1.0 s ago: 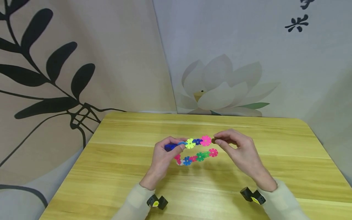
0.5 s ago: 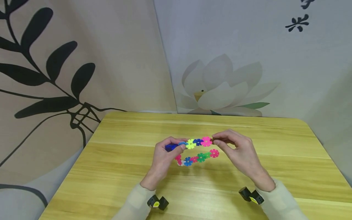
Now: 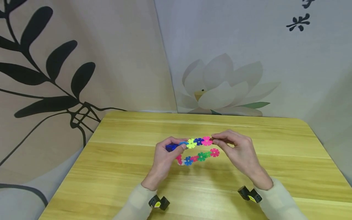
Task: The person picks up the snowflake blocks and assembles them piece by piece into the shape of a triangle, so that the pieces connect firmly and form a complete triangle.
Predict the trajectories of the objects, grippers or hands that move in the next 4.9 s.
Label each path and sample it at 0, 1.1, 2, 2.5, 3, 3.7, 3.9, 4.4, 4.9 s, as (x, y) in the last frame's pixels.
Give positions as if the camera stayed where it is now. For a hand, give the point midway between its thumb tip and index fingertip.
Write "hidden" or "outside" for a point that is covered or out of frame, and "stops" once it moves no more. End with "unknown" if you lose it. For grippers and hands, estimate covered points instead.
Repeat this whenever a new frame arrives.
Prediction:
multicolored snowflake block assembly: (194, 151) (194, 149) (195, 143) (197, 145) (198, 146) (197, 155) (196, 155) (197, 160) (199, 161)
left hand: (182, 145) (180, 142) (179, 138) (181, 139) (180, 141) (183, 142) (183, 142) (185, 141) (188, 142)
right hand: (210, 141) (217, 139) (211, 143) (209, 142) (210, 141) (208, 145) (207, 147) (206, 148) (203, 148)

